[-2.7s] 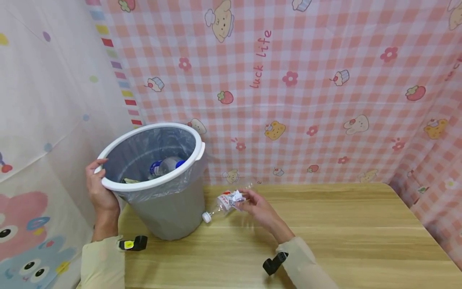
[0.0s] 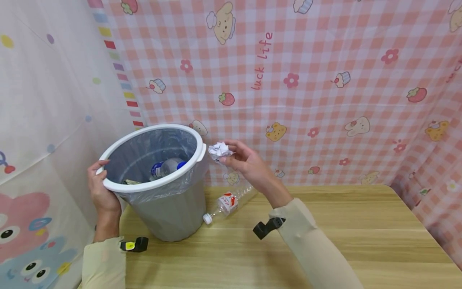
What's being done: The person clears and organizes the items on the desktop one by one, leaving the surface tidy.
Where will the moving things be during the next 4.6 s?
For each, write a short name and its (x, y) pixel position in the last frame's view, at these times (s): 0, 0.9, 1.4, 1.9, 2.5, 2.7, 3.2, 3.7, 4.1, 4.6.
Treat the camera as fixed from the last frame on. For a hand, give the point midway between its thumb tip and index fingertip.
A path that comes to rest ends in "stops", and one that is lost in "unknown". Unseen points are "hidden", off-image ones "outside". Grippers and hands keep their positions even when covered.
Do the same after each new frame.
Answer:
crumpled white paper ball: (219, 151) (192, 136) (173, 136) (161, 140) (143, 173) stops
right hand: (220, 152) (194, 137) (176, 138) (164, 140) (160, 149) (160, 149) (161, 148) (161, 148) (164, 149) (189, 145)

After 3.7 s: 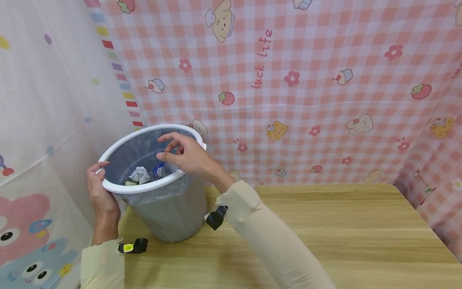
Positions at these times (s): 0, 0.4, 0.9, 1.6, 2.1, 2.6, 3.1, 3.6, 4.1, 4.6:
right hand: (160, 149) (163, 150) (188, 145) (209, 150) (222, 155) (239, 161) (250, 170) (255, 179) stops

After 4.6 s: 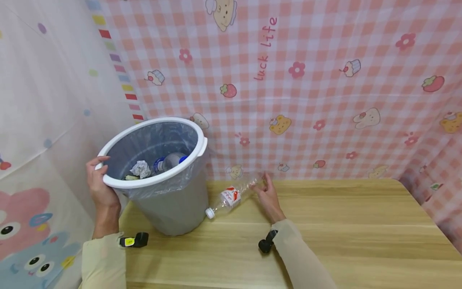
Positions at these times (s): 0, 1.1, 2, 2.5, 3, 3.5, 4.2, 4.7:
clear plastic bottle with red and white label: (232, 196) (230, 205) (230, 207) (230, 207) (233, 210) (233, 211) (236, 210) (241, 207)
right hand: (256, 176) (247, 180) (247, 183) (248, 183) (251, 184) (251, 185) (255, 184) (261, 181)

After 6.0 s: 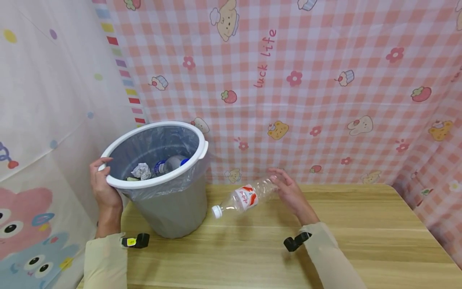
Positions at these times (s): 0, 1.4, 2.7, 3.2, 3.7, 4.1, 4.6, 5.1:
clear plastic bottle with red and white label: (248, 196) (250, 178) (240, 146) (223, 135) (204, 130) (189, 131) (171, 140) (160, 150)
right hand: (267, 172) (272, 153) (271, 124) (256, 117) (238, 112) (219, 113) (196, 119) (183, 125)

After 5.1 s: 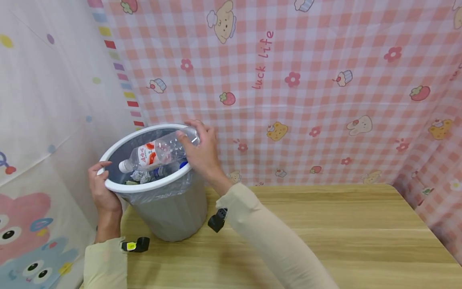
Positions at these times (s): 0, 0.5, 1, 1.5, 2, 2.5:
right hand: (181, 127) (177, 131) (178, 129) (179, 134) (179, 137) (181, 138)

